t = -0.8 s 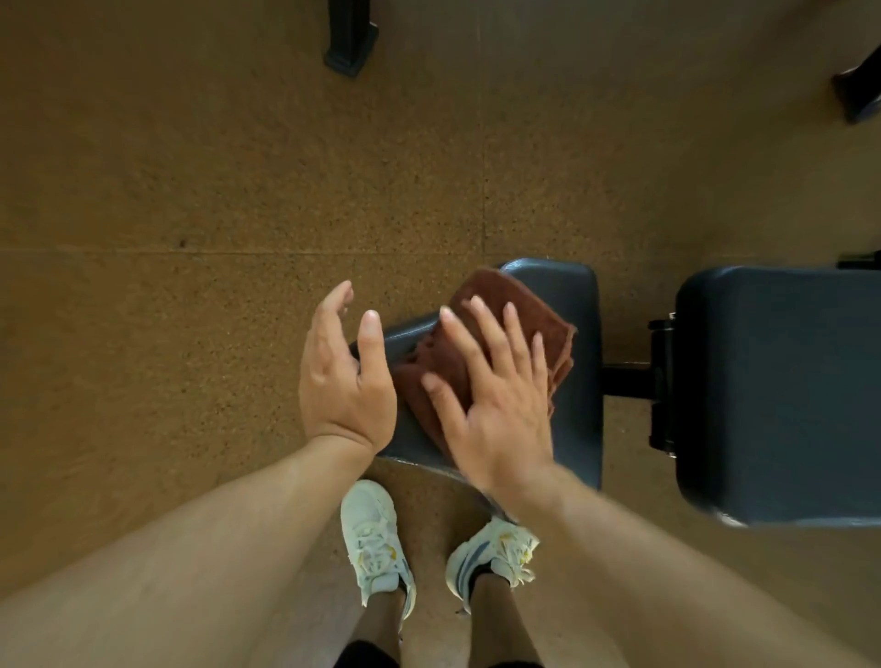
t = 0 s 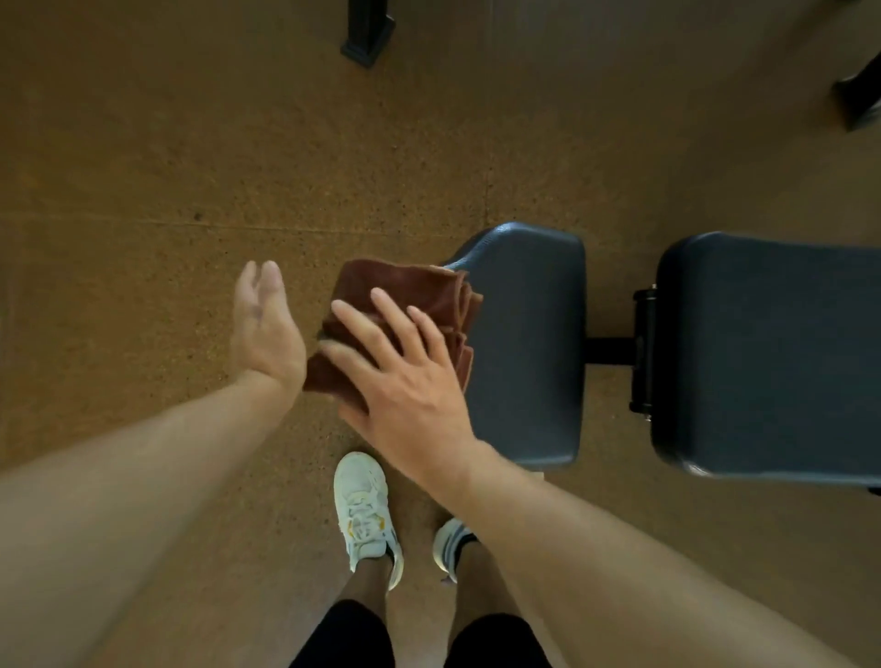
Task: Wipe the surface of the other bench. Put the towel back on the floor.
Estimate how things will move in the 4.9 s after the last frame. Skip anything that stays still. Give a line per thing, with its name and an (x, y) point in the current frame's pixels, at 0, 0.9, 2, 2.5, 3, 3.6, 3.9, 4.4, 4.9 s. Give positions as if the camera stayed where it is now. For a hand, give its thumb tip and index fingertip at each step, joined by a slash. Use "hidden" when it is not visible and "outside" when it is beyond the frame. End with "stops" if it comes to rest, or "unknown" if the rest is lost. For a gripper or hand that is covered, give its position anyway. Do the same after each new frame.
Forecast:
brown towel: (396, 335) (554, 287) (110, 599) hidden hidden hidden hidden hidden hidden
left hand: (267, 266)/(253, 261) (435, 416)/(454, 242) (105, 459)/(192, 477) unknown
right hand: (345, 394)/(329, 345) (532, 245)/(557, 220) (144, 491)/(144, 465) unknown

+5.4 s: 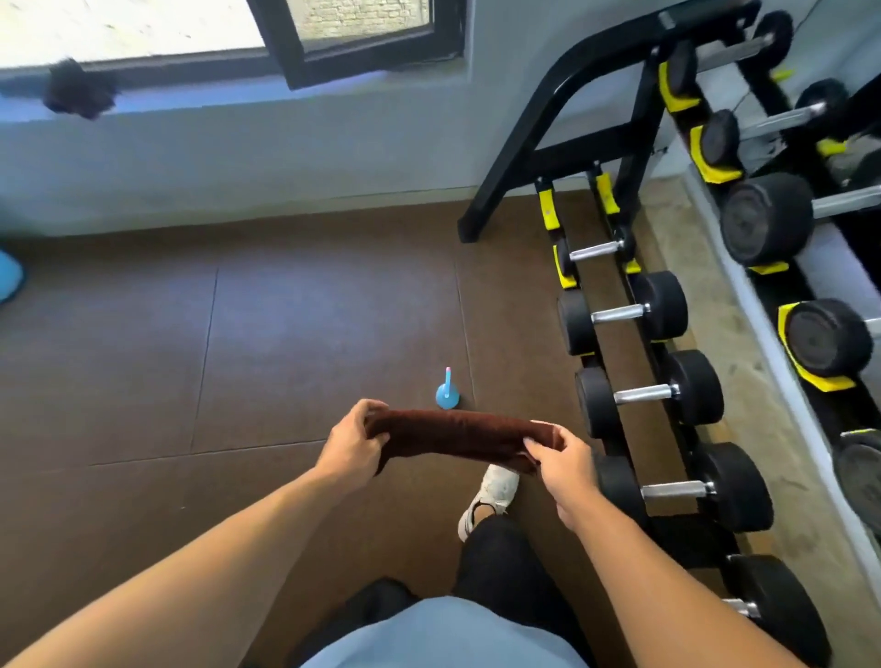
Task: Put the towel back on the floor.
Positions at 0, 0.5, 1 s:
brown towel: (461, 435) (464, 375) (454, 384)
left hand: (381, 438)/(387, 414) (418, 362)/(412, 359) (417, 380)/(414, 377)
right hand: (529, 438)/(537, 425) (498, 394)/(508, 383) (487, 390)/(492, 384)

